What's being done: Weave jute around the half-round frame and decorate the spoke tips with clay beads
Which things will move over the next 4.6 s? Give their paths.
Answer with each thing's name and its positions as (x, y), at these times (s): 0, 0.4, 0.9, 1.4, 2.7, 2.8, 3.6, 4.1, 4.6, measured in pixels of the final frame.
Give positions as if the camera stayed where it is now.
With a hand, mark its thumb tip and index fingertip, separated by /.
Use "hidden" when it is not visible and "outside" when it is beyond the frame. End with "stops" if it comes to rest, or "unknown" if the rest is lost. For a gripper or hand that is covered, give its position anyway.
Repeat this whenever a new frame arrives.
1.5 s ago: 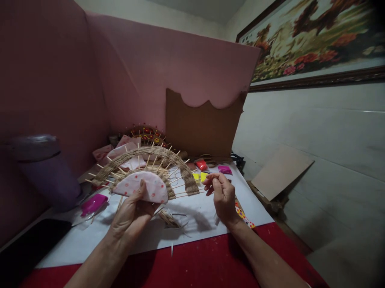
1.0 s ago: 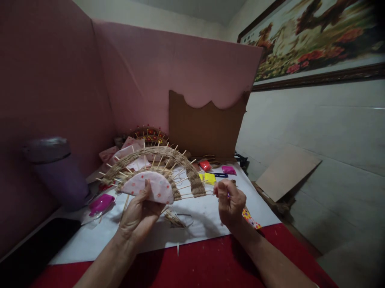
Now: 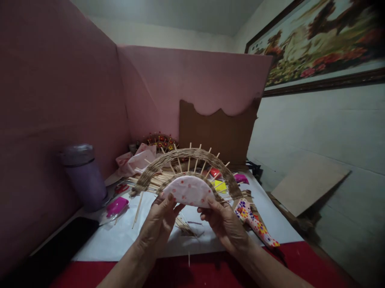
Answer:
right hand: (208, 198)/(202, 196) (211, 195)/(207, 193) (212, 197)/(211, 189) (209, 198)/(208, 186) (209, 198)/(208, 189) (209, 198)/(209, 191) (209, 198)/(208, 187) stops

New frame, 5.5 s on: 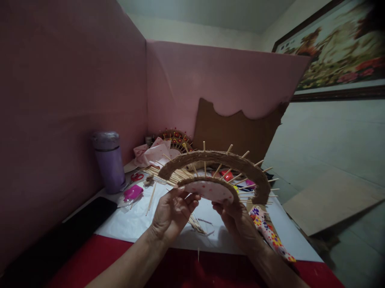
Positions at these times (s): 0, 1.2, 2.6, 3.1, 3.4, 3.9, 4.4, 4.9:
half-round jute and stick frame with pink dotted centre: (211, 182) (211, 175) (214, 176) (212, 172) (212, 172) (196, 175) stops
left hand: (186, 188)/(187, 184) (197, 191)/(195, 189) (191, 191)/(196, 187) (189, 189)/(192, 182) (190, 187)/(192, 179) (201, 197)/(202, 192) (199, 194)/(200, 189) (199, 194)/(199, 189)
right hand: (224, 199)/(222, 187) (230, 194)/(227, 190) (233, 199)/(227, 197) (233, 200)/(230, 203) (253, 192)/(243, 194) (233, 195)/(228, 202) (237, 190)/(234, 196) (247, 188)/(245, 192)

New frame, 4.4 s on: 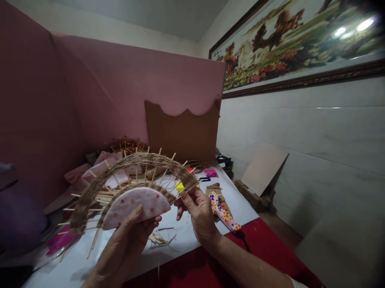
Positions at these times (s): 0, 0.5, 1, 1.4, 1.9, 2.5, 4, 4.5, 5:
right hand: (182, 191)/(182, 197) (190, 186)/(190, 190) (193, 187)/(195, 190) (195, 184)/(194, 189) (194, 187)/(195, 189) (193, 184)/(193, 188) (196, 188)/(198, 191) (193, 190)/(196, 190) (192, 191)/(197, 190)

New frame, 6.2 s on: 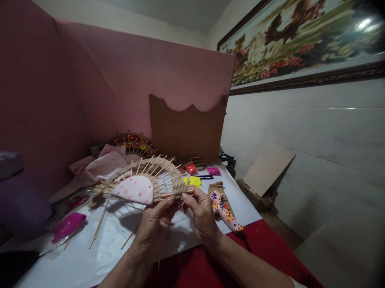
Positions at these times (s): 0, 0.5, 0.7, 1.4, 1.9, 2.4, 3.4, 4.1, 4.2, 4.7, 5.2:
half-round jute and stick frame with pink dotted centre: (139, 179) (142, 187) (141, 188) (131, 178) (126, 179) (126, 180) (130, 179) (131, 180) (130, 180) (132, 181) (134, 181)
right hand: (184, 194)/(182, 194) (183, 202)/(184, 205) (182, 203)/(180, 206) (179, 196)/(180, 196) (178, 198)/(179, 194) (176, 197)/(174, 198) (178, 196)/(176, 198) (179, 198)/(178, 199) (179, 198)/(177, 199) stops

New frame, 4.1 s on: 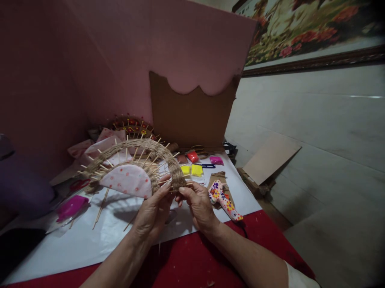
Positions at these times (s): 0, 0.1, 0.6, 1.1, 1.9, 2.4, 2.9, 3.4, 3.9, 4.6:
half-round jute and stick frame with pink dotted centre: (129, 168) (128, 168) (130, 169) (132, 170) (135, 170) (132, 170) (132, 170) (141, 173) stops
left hand: (171, 184)/(172, 176) (171, 184)/(173, 176) (171, 184)/(174, 178) (172, 185)/(175, 181) (173, 186)/(175, 179) (173, 186)/(172, 178) (171, 186)/(170, 176) (178, 191)/(179, 190) (176, 193)/(176, 190) (176, 192)/(174, 188)
right hand: (180, 188)/(179, 189) (180, 188)/(178, 189) (177, 188)/(176, 190) (177, 189)/(178, 189) (177, 192)/(179, 190) (176, 189)/(177, 189) (180, 188)/(179, 191) (179, 189)/(180, 194) (185, 185)/(184, 188) (184, 186)/(186, 184)

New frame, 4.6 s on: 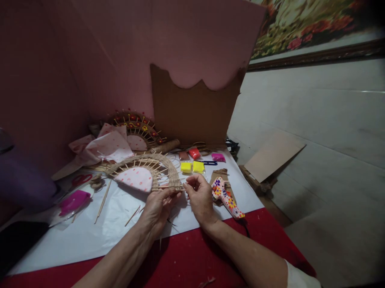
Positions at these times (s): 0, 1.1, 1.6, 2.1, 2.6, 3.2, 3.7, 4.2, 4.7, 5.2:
right hand: (185, 183)/(187, 181) (178, 188)/(181, 186) (179, 186)/(181, 185) (178, 188)/(180, 187) (178, 188)/(180, 186) (178, 189)/(181, 187) (182, 184)/(182, 188) (182, 185)/(180, 189) (183, 183)/(181, 188) (192, 174)/(187, 185)

